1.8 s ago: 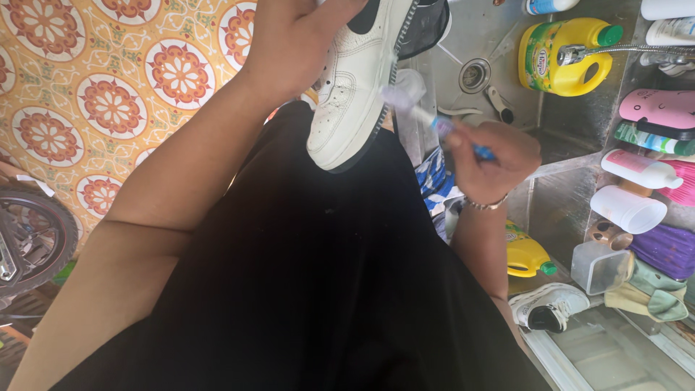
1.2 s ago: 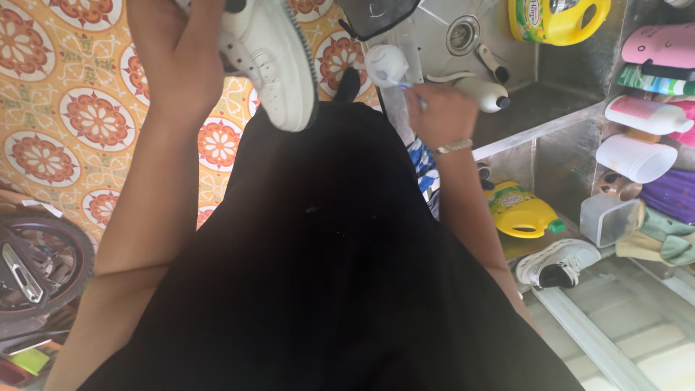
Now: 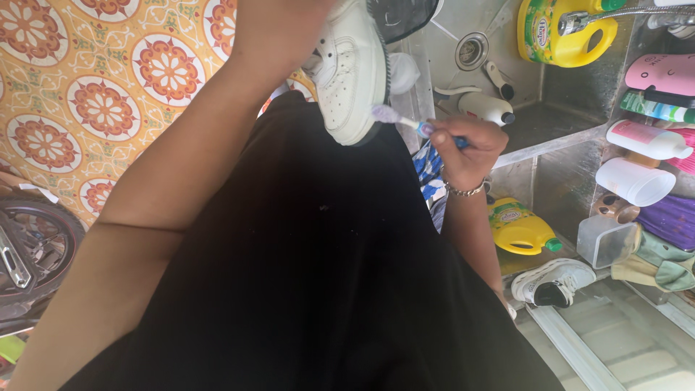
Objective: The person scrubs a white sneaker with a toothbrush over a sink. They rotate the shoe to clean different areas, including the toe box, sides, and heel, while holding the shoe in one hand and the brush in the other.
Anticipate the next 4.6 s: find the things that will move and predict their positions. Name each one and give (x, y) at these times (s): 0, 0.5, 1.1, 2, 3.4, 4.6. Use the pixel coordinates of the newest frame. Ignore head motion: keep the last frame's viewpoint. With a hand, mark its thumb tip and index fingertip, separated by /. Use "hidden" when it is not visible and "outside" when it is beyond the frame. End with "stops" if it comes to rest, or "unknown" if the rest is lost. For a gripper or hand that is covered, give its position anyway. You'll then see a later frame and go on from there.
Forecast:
white sneaker with black swoosh: hidden hidden (328, 52) (317, 35) (351, 62) (319, 51)
blue and purple toothbrush: (424, 128) (434, 103) (452, 76) (445, 90) (436, 142) (429, 93)
right hand: (437, 127)/(439, 123) (440, 116)/(444, 110) (459, 86)/(463, 86) (449, 98)/(458, 93) (447, 139)/(459, 126) (434, 100)/(443, 96)

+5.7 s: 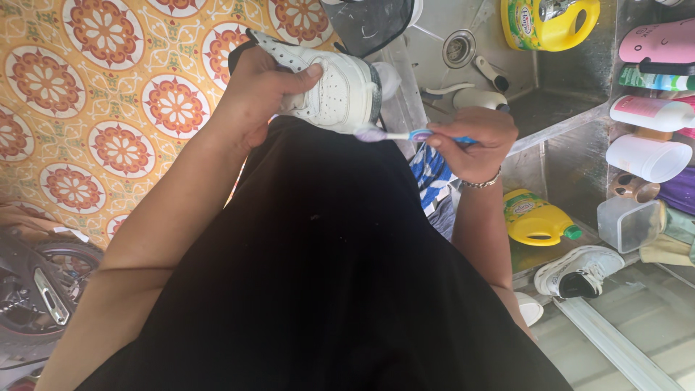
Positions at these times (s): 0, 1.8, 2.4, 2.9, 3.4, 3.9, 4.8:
white sneaker with black swoosh: (324, 85) outside outside (251, 42) (267, 44) (310, 44) (298, 61)
blue and purple toothbrush: (419, 135) (534, 80) (416, 100) (382, 80) (386, 81) (418, 110) (370, 143)
left hand: (320, 71)/(307, 89) outside outside (240, 73)/(245, 64) (259, 70)/(267, 53) (289, 61)/(290, 69) (265, 99)/(285, 85)
right hand: (429, 131)/(438, 122) (529, 95)/(536, 89) (420, 111)/(423, 106) (387, 94)/(392, 94) (387, 88)/(393, 87) (428, 121)/(431, 113) (383, 138)/(392, 135)

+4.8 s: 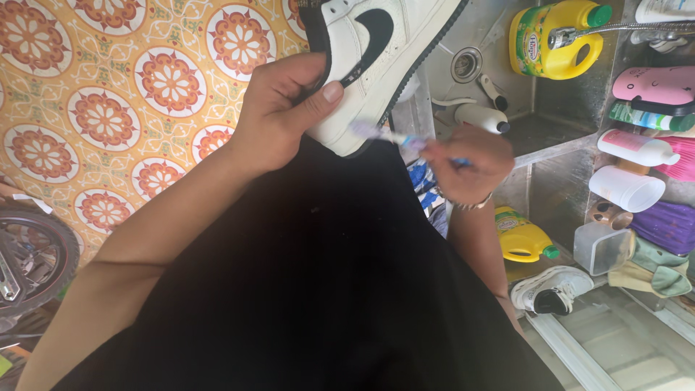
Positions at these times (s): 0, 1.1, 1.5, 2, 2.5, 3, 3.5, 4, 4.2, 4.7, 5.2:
white sneaker with black swoosh: (375, 56) (363, 59) (348, 50) (319, 48) (335, 46) (390, 69) (393, 71) (386, 74) (387, 75) (362, 53) (333, 51)
blue and purple toothbrush: (413, 143) (457, 96) (478, 77) (405, 80) (427, 92) (476, 110) (483, 109) (450, 131) (498, 104) (489, 82) (410, 79)
left hand: (338, 88)/(354, 78) (320, 89)/(339, 78) (313, 70)/(326, 64) (293, 67)/(291, 77) (310, 62)/(311, 74) (352, 94)/(337, 106) (345, 98)/(312, 117) (342, 100)/(322, 116) (339, 101)/(310, 120) (332, 69)/(295, 96) (308, 71)/(267, 101)
right hand: (427, 141)/(436, 139) (453, 107)/(461, 116) (478, 88)/(487, 86) (413, 87)/(410, 87) (439, 107)/(438, 102) (483, 121)/(494, 116) (487, 118)/(498, 118) (461, 137)/(473, 135) (502, 111)/(513, 109) (493, 97)/(501, 95) (414, 84)/(418, 90)

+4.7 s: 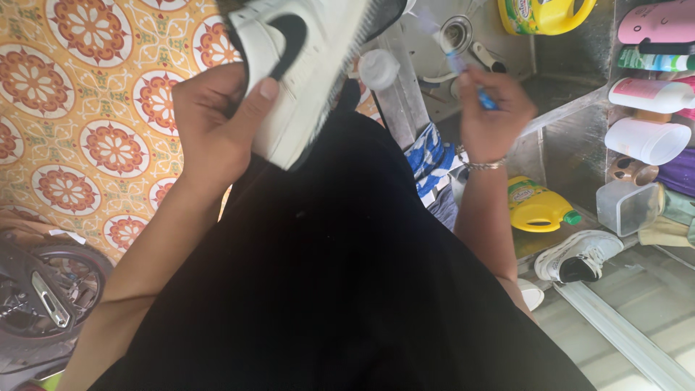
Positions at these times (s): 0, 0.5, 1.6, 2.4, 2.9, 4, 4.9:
white sneaker with black swoosh: (304, 60) (279, 61) (359, 89) (349, 91) (348, 77) (259, 50) (332, 64)
blue and purple toothbrush: (457, 62) (383, 69) (496, 87) (466, 111) (470, 91) (383, 64) (410, 128)
left hand: (275, 82)/(244, 114) (257, 86)/(222, 122) (303, 137)/(281, 130) (298, 139)/(272, 137) (304, 119)/(291, 125) (263, 85)/(264, 59) (309, 72)/(327, 71)
right hand: (463, 77)/(471, 74) (387, 74)/(392, 79) (504, 100)/(510, 96) (475, 118)/(490, 113) (479, 100)/(490, 99) (389, 73)/(391, 74) (422, 130)/(426, 120)

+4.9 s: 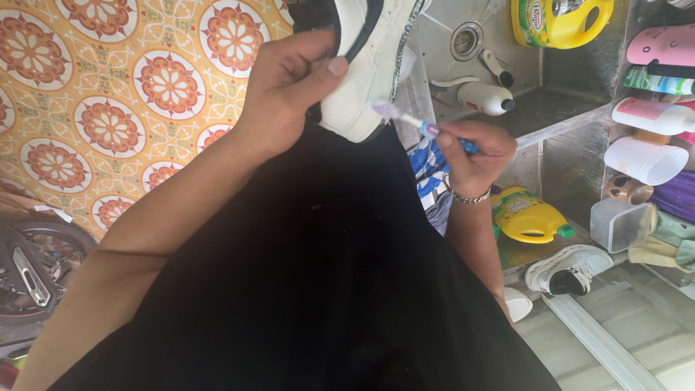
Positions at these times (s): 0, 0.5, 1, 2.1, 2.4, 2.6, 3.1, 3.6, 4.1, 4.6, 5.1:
white sneaker with black swoosh: (364, 56) (356, 59) (348, 62) (278, 38) (298, 36) (326, 42) (357, 64) (355, 68) (349, 62) (348, 55) (226, 22)
blue and purple toothbrush: (429, 129) (426, 128) (416, 145) (409, 64) (427, 84) (451, 106) (442, 124) (427, 135) (448, 102) (469, 82) (403, 74)
left hand: (340, 62)/(357, 64) (336, 64)/(353, 63) (329, 74)/(343, 78) (303, 79)/(292, 63) (318, 77)/(309, 57) (329, 73)/(323, 57) (362, 88)/(360, 73) (363, 83)/(359, 70) (358, 48)/(356, 41) (343, 60)/(342, 50) (273, 56)/(245, 16)
right hand: (441, 132)/(445, 123) (436, 136)/(444, 131) (432, 139)/(440, 133) (412, 73)/(413, 72) (436, 94)/(441, 90) (461, 113)/(468, 107) (454, 131)/(460, 126) (440, 140)/(450, 135) (459, 110)/(466, 112) (481, 92)/(488, 91) (406, 78)/(410, 81)

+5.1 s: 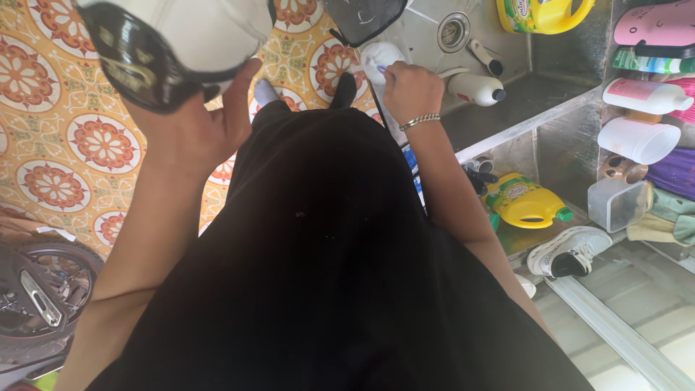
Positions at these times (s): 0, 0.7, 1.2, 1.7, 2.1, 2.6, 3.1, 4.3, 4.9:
white sneaker with black swoosh: (190, 38) (246, 52) (321, 72) (330, 93) (332, 94) (335, 95) (330, 85) (226, 39) (250, 46)
blue and purple toothbrush: (384, 71) (395, 77) (428, 100) (453, 94) (446, 100) (443, 114) (416, 127) (389, 65) (402, 74)
left hand: (244, 68)/(209, 31) (226, 13)/outside (342, 20)/(343, 8) (353, 47)/(364, 9) (357, 45)/(369, 5) (361, 58)/(374, 17) (354, 31)/(359, 14) (202, 24)/(191, 5) outside/(211, 12)
right hand: (388, 75)/(392, 78) (404, 94)/(401, 86) (442, 113)/(448, 106) (457, 109)/(466, 104) (452, 118)/(460, 116) (461, 118)/(467, 119) (430, 132)/(437, 133) (395, 71)/(397, 74) (416, 89)/(413, 84)

